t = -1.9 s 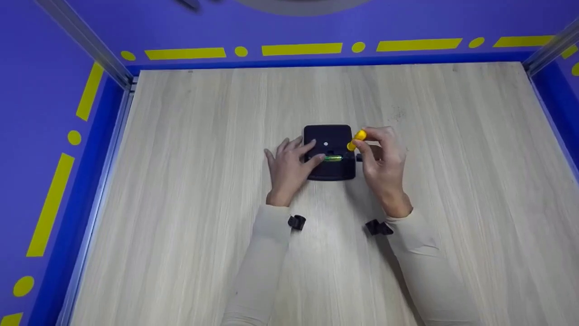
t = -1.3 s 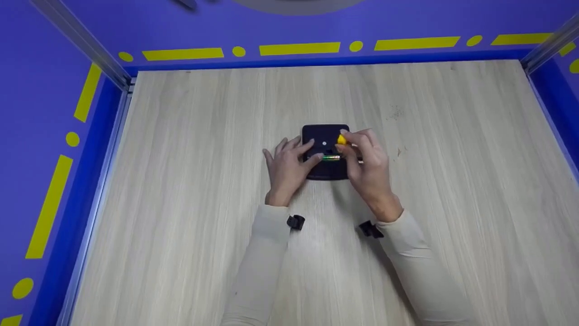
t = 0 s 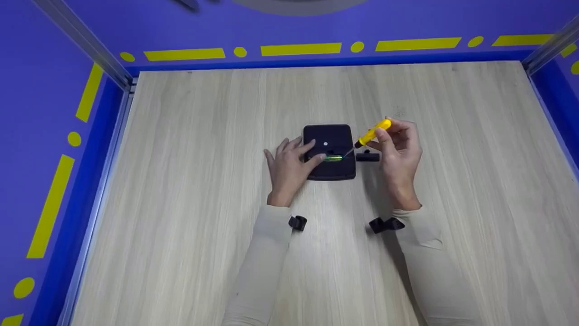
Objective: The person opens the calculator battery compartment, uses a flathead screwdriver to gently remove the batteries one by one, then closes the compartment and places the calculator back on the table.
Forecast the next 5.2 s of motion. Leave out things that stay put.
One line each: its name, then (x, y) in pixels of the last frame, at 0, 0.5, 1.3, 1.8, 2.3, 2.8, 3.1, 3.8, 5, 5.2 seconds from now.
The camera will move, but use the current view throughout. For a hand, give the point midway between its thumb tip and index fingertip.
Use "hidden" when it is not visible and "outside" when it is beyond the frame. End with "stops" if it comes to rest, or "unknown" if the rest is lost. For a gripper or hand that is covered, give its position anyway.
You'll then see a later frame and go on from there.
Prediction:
yellow-handled screwdriver: (366, 138) (353, 143) (340, 146) (359, 142) (367, 141) (372, 140) (373, 140) (404, 127) (397, 137) (396, 139)
right hand: (382, 130) (362, 139) (341, 147) (368, 136) (386, 133) (394, 132) (396, 131) (424, 125) (408, 148) (407, 153)

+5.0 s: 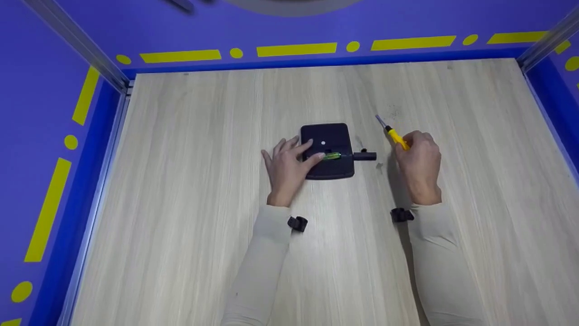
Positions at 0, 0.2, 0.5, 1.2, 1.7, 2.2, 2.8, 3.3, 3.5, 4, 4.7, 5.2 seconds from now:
yellow-handled screwdriver: (394, 135) (392, 137) (395, 139) (396, 138) (392, 121) stops
green and gold battery: (331, 156) (331, 156) (331, 156) (331, 156) (331, 156) (331, 156) (329, 157) (330, 157) (330, 157) (333, 153) (359, 135) (365, 133)
right hand: (405, 146) (404, 151) (404, 153) (403, 145) (367, 143) (340, 156) (335, 160) (334, 162) (334, 162) (335, 157) (358, 140) (365, 138)

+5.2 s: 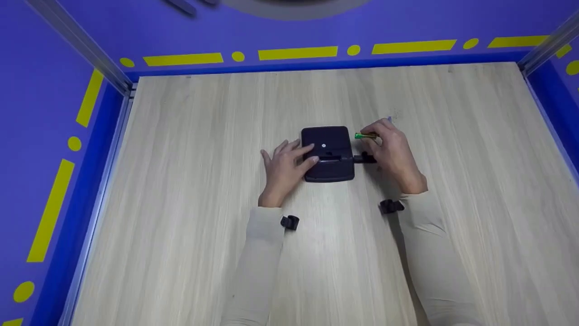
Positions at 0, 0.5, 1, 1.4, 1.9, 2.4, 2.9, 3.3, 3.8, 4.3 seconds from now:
right hand: (365, 141) (364, 142) (366, 144) (367, 143) (366, 143) (369, 146) (365, 160) (366, 160) (367, 157) (369, 150)

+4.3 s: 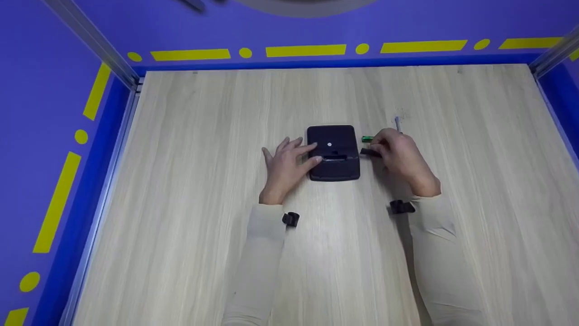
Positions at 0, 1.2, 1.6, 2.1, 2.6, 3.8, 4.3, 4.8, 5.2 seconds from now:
black battery cover: (372, 153) (336, 156) stops
right hand: (375, 150) (342, 155) stops

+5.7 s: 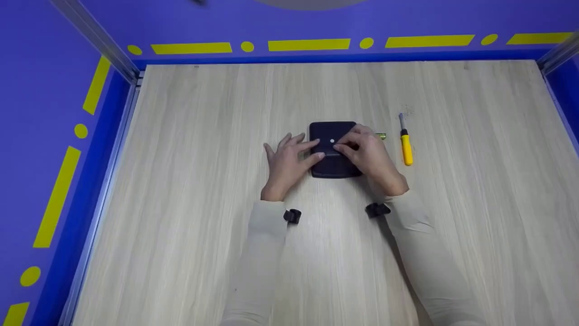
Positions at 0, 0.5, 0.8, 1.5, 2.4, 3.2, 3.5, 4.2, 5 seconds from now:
black calculator: (335, 149) (335, 149) (335, 149) (335, 149) (335, 149) (334, 146) (334, 144) (338, 139) (334, 132)
right hand: (340, 151) (342, 148) (342, 148) (347, 147) (360, 144) (364, 144) (364, 147) (366, 138) (363, 131)

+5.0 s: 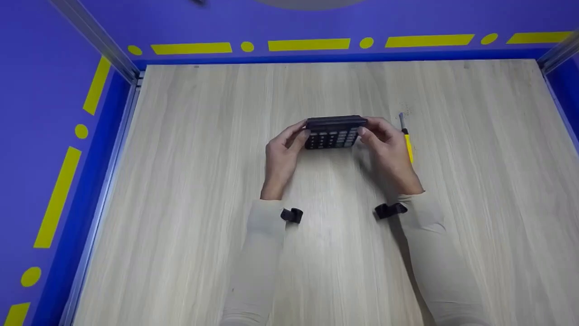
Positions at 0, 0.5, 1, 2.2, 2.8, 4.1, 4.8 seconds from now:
left hand: (310, 130) (307, 127) (305, 129) (310, 140) stops

